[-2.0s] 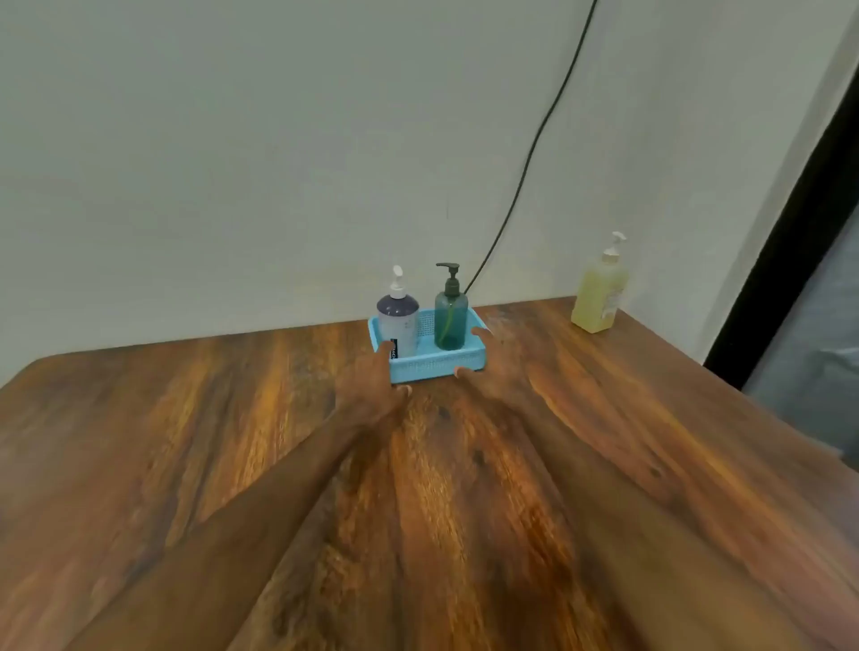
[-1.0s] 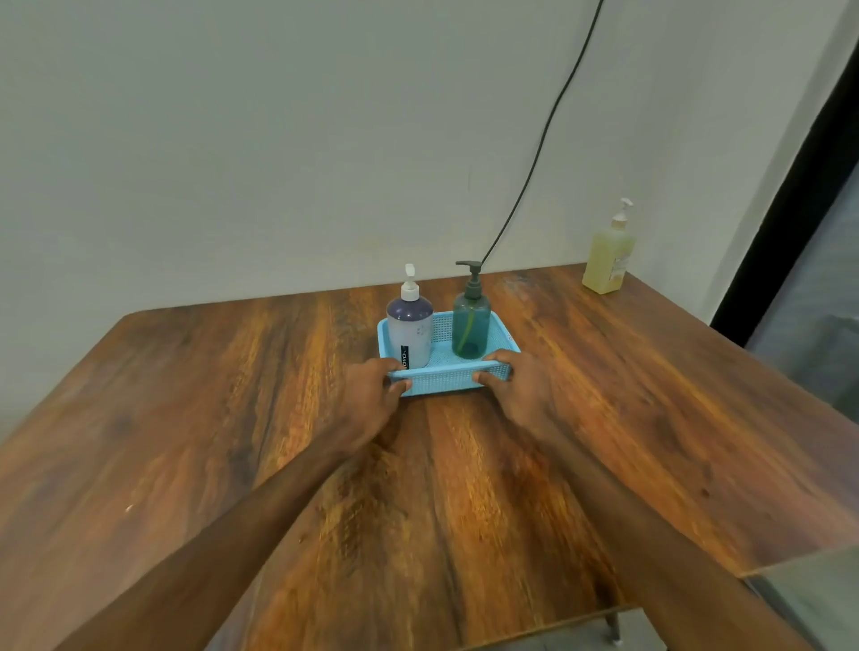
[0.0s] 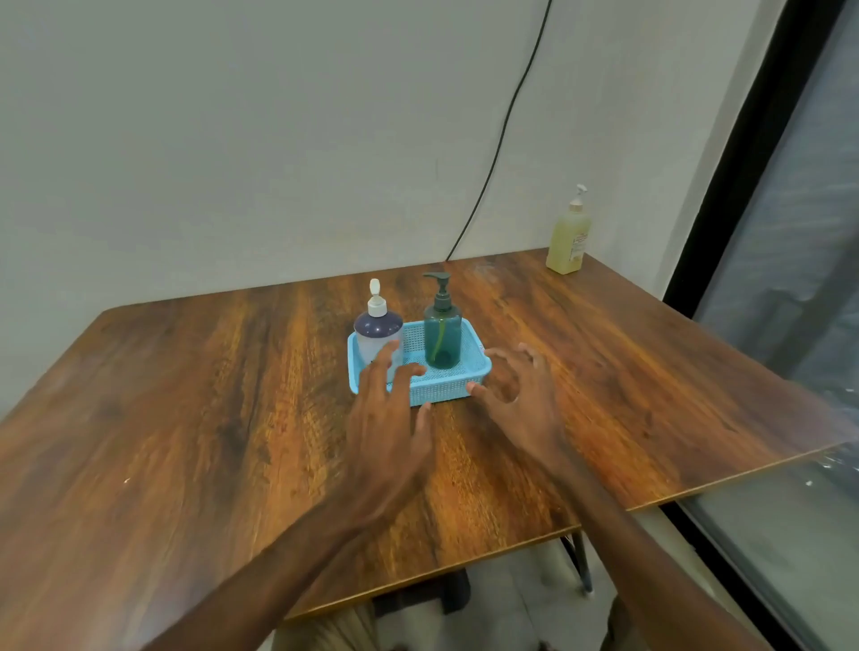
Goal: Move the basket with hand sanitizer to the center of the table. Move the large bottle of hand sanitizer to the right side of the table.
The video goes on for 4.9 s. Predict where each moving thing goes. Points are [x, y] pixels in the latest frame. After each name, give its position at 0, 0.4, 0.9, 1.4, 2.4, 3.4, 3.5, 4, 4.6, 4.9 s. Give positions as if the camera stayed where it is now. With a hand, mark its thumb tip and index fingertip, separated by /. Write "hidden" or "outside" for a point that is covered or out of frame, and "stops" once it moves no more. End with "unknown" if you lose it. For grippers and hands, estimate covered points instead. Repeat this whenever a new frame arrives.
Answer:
large yellow sanitizer bottle: [568, 242] [568, 242] [568, 242] [568, 242] [567, 244] [600, 350] [597, 364] [585, 374] [581, 363] [581, 365]
white pump with tube: [577, 199] [577, 199] [577, 199] [577, 199] [577, 202] [616, 288] [612, 301] [601, 312] [598, 304] [597, 305]
left hand: [429, 406]/[417, 366] [531, 355]/[528, 326] unknown
right hand: [469, 384]/[489, 350] [532, 360]/[537, 349] [567, 328]/[557, 335] [555, 310]/[556, 307] [550, 246]/[576, 242] [579, 368]/[617, 341] [576, 383]/[613, 355] [555, 385]/[600, 367] [558, 393]/[624, 358] [505, 409]/[527, 374]

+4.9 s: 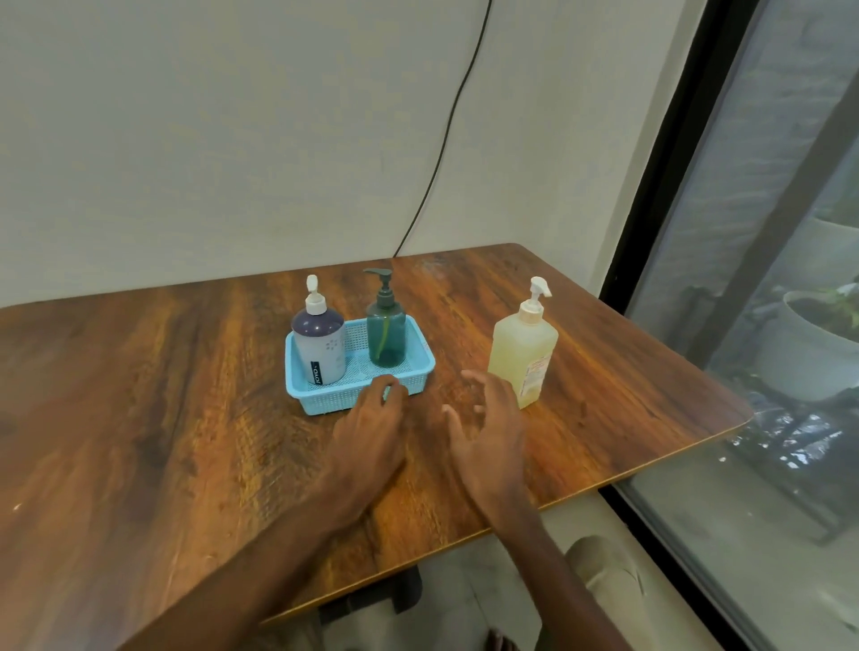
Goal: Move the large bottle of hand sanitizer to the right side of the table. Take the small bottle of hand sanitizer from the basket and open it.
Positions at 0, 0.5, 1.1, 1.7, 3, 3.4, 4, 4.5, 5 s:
small dark green bottle: [387, 334] [387, 334] [387, 334] [387, 334] [387, 334] [387, 334] [389, 320] [433, 356] [404, 402]
dark green pump with tube: [385, 287] [385, 287] [385, 287] [385, 287] [385, 287] [385, 287] [394, 274] [443, 305] [405, 358]
left hand: [398, 417]/[401, 383] [333, 409]/[341, 370] [345, 381]/[305, 341] [349, 377]/[311, 330] [355, 381]/[319, 324] [358, 374]/[303, 318] [383, 376]/[386, 359] [433, 417]/[397, 348] [432, 422]/[416, 373]
right hand: [445, 406]/[466, 371] [419, 374]/[418, 357] [335, 345]/[364, 308] [298, 338]/[324, 298] [302, 345]/[329, 305] [376, 309]/[398, 292] [373, 308]/[399, 287] [413, 354]/[448, 312] [392, 391]/[417, 354]

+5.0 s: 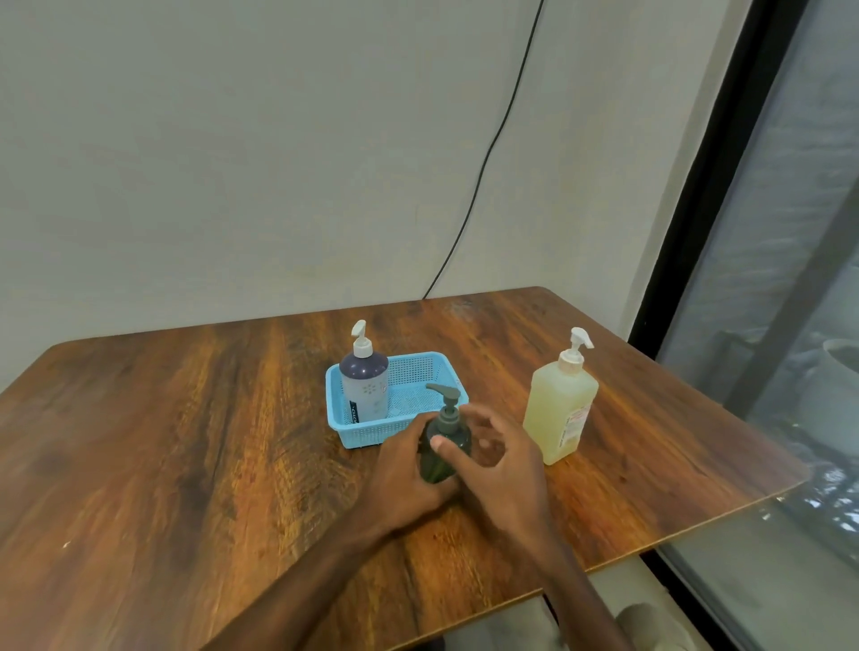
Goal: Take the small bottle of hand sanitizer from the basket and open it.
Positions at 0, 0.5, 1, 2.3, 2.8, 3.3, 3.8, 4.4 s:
dark green pump with tube: [450, 407] [447, 405] [439, 409] [436, 406] [437, 409] [437, 405] [452, 372] [496, 322]
right hand: [438, 440]/[460, 403] [429, 425]/[448, 406] [427, 439]/[443, 403] [429, 434]/[444, 394] [427, 432]/[448, 394] [437, 434]/[448, 390] [443, 395]/[465, 366] [498, 327]/[508, 303]

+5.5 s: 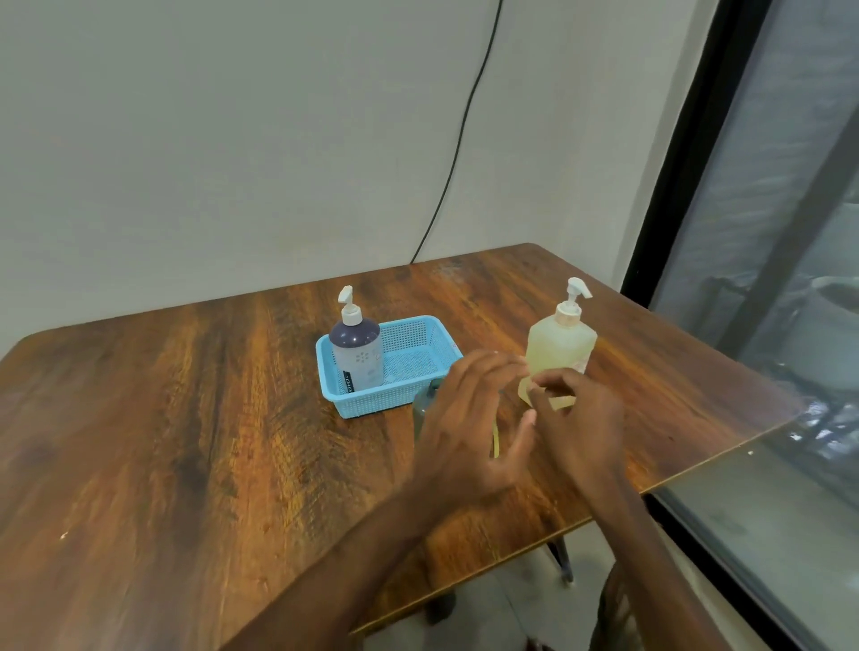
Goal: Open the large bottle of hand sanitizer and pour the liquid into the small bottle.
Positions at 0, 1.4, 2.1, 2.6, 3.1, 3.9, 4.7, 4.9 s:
large yellow sanitizer bottle: [558, 354] [564, 392] stops
white pump with tube: [570, 303] [580, 329] stops
left hand: [531, 416]/[517, 365] [592, 398]/[548, 342] [580, 405]/[546, 351] stops
right hand: [536, 385]/[537, 376] [558, 341]/[581, 325] [553, 348]/[578, 319] [561, 351]/[584, 320] [558, 353]/[580, 321] [570, 346]/[581, 302] [574, 344]/[583, 302] [568, 342]/[584, 309]

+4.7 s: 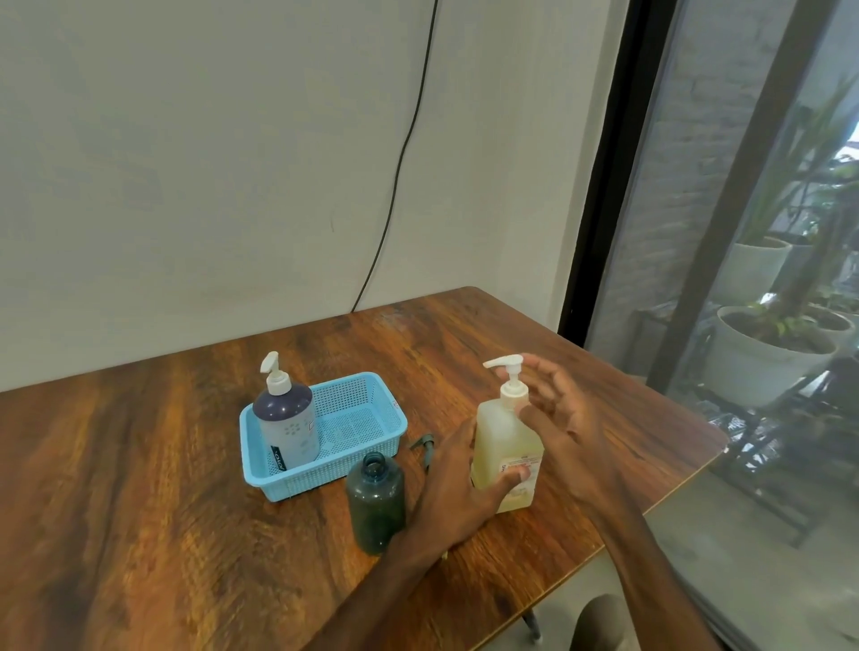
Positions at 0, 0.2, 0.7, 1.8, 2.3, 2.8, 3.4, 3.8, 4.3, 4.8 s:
small dark green bottle: [376, 503] [376, 503] [376, 503] [376, 503] [376, 503] [376, 503] [376, 503] [376, 503] [376, 503] [402, 490]
large yellow sanitizer bottle: [507, 452] [508, 453] [509, 452] [509, 452] [509, 451] [509, 452] [508, 450] [512, 453] [509, 465] [506, 488]
white pump with tube: [514, 384] [514, 384] [525, 361] [544, 289] [584, 274] [555, 466] [488, 430] stops
left hand: [527, 464]/[494, 415] [527, 463]/[491, 410] [525, 467]/[490, 414] [523, 467]/[487, 413] [523, 466]/[486, 412] [522, 468]/[487, 410] [527, 468]/[491, 414] [487, 477]/[491, 430] [416, 519]/[322, 452] [439, 511]/[392, 453]
right hand: [513, 405]/[518, 361] [507, 403]/[520, 368] [518, 381]/[537, 351] [537, 298]/[561, 268] [577, 273]/[594, 254] [523, 425]/[516, 420] [549, 467]/[536, 438] [485, 484]/[520, 423] [473, 483]/[519, 428] [475, 527]/[510, 449]

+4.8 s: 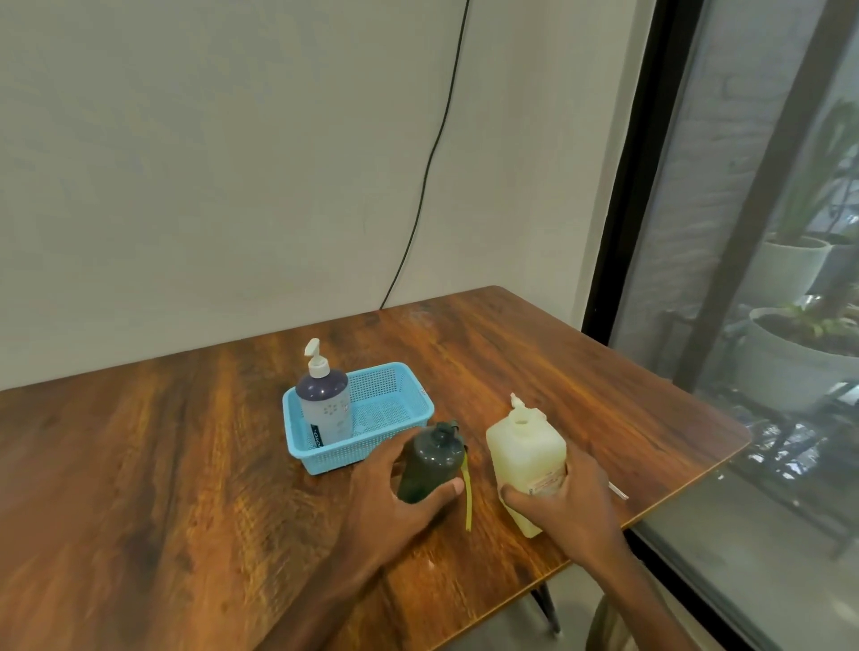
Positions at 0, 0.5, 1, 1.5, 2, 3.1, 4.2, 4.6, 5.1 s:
large yellow sanitizer bottle: [528, 466] [515, 459] [501, 457] [503, 461] [501, 453] [500, 446] stops
left hand: [464, 482]/[422, 430] [460, 493]/[442, 432] [449, 493]/[433, 432] [449, 501]/[433, 432] stops
right hand: [497, 498]/[532, 432] [493, 509]/[520, 423] [490, 501]/[501, 423] [495, 502]/[504, 420] [495, 487]/[498, 411] [493, 480]/[490, 406] stops

